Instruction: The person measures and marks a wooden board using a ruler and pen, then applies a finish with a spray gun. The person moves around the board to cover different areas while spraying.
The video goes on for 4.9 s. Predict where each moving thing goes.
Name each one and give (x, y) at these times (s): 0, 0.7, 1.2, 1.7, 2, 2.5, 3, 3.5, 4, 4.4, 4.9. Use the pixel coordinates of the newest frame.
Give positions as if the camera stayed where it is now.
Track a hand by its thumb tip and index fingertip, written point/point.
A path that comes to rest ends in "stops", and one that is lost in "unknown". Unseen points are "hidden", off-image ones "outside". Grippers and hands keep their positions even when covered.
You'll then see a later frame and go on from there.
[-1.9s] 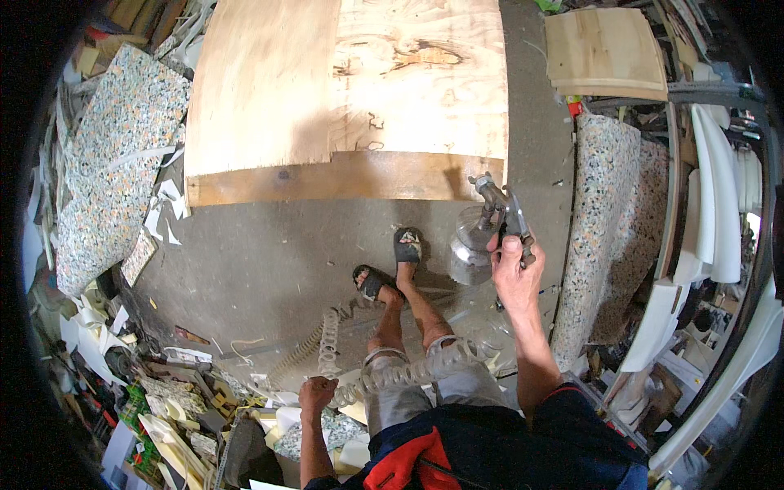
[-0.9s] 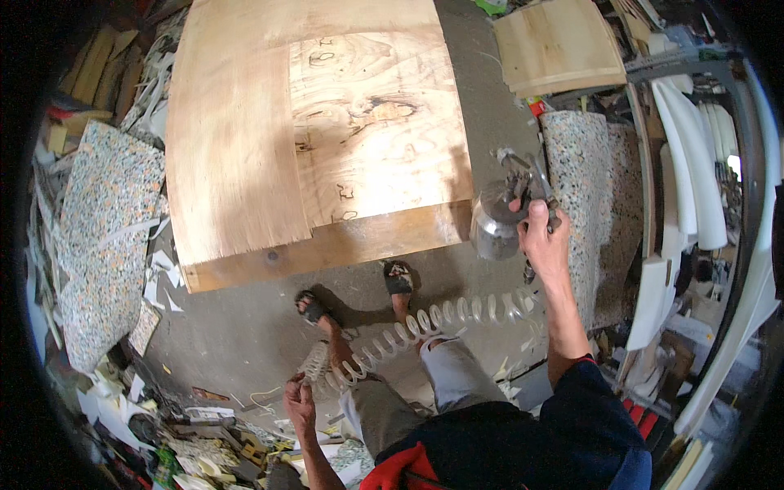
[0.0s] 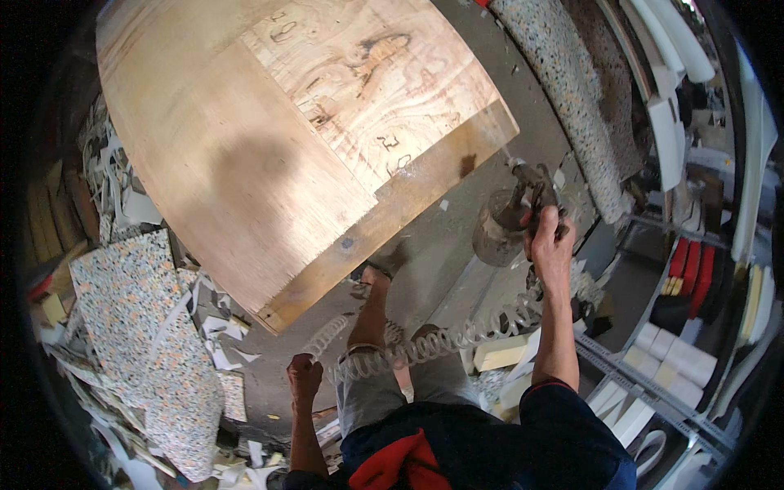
metal spray gun with cup: (517, 213) (387, 364) (341, 384) (269, 392) (225, 368) (147, 297) (154, 290) (119, 248) (88, 200) (91, 200) (151, 294)
clear coiled air hose: (404, 353) (319, 346) (293, 354) (230, 385) (190, 348) (155, 327) (163, 309) (124, 276) (101, 255) (114, 270) (144, 277)
left hand: (317, 364)/(310, 357) (258, 344)/(254, 348) (261, 340)/(258, 340) (214, 366)/(205, 359) (141, 303)/(136, 297) (129, 293)/(122, 287) (135, 299)/(127, 293) (106, 244)/(99, 238) (89, 218)/(84, 211) (95, 211)/(99, 203) (100, 216)/(97, 216)
right hand: (548, 205)/(529, 212) (401, 370)/(400, 351) (348, 393)/(353, 382) (282, 412)/(276, 399) (236, 384)/(239, 373) (148, 320)/(163, 302) (145, 314)/(167, 304) (104, 264)/(131, 262) (75, 213)/(94, 216) (80, 221)/(100, 219) (144, 309)/(157, 308)

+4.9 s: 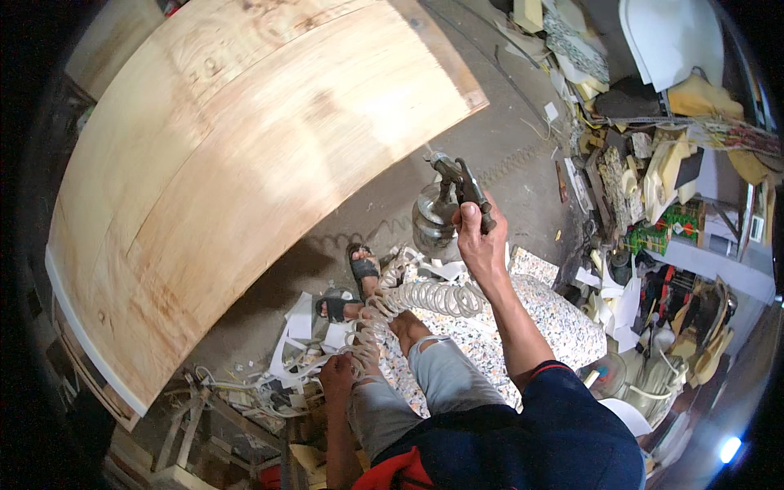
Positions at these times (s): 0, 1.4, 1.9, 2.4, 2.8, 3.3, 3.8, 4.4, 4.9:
metal spray gun with cup: (447, 200) (274, 368) (232, 396) (207, 412) (183, 431) (171, 442) (160, 442) (163, 437) (152, 421)
clear coiled air hose: (416, 298) (325, 382) (322, 405) (315, 411) (309, 421) (297, 417) (295, 399) (301, 406) (290, 407)
left hand: (348, 354)/(347, 362) (287, 404)/(288, 405) (293, 420)/(295, 423) (299, 420)/(297, 415) (298, 421)/(297, 417) (294, 421)/(296, 421) (307, 422)/(309, 420) (307, 419)/(309, 419) (294, 425)/(299, 428)
right hand: (466, 200)/(461, 205) (278, 374)/(289, 354) (232, 416)/(252, 393) (207, 427)/(219, 405) (182, 433)/(184, 423) (167, 445)/(170, 433) (157, 447)/(155, 428) (160, 442)/(169, 432) (153, 430)/(155, 414)

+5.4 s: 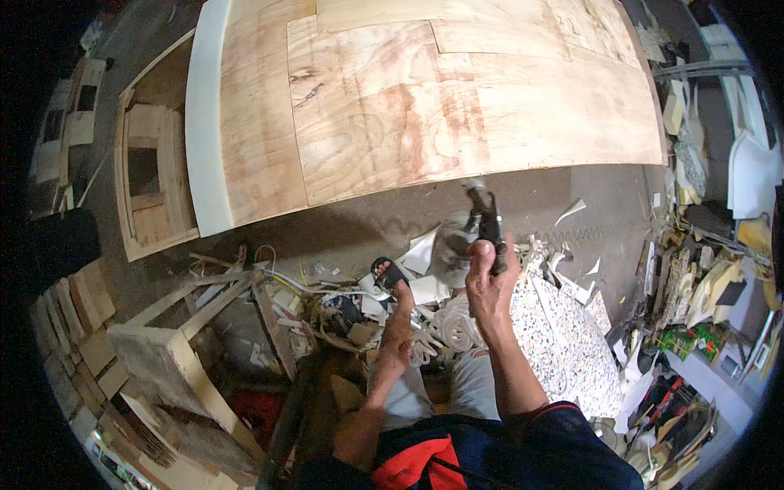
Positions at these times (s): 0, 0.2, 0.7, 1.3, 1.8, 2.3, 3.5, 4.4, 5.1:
metal spray gun with cup: (470, 230) (537, 223) (612, 173) (704, 206) (723, 206) (733, 177) (732, 225) (685, 182) (685, 186)
clear coiled air hose: (451, 328) (449, 327) (458, 338) (483, 323) (524, 292) (572, 283) (639, 206) (656, 186) (656, 186)
left hand: (417, 342)/(412, 342) (430, 341)/(426, 343) (469, 335)/(465, 335) (508, 316)/(500, 314) (573, 293)/(563, 289) (603, 263)/(597, 262) (687, 183)/(684, 176) (671, 196)/(668, 187) (684, 189)/(678, 183)
right hand: (486, 236)/(477, 245) (482, 248)/(487, 227) (540, 193)/(534, 177) (628, 228)/(623, 220) (665, 213)/(660, 206) (685, 204)/(683, 200) (701, 234)/(704, 229) (667, 199)/(667, 203) (676, 215)/(673, 216)

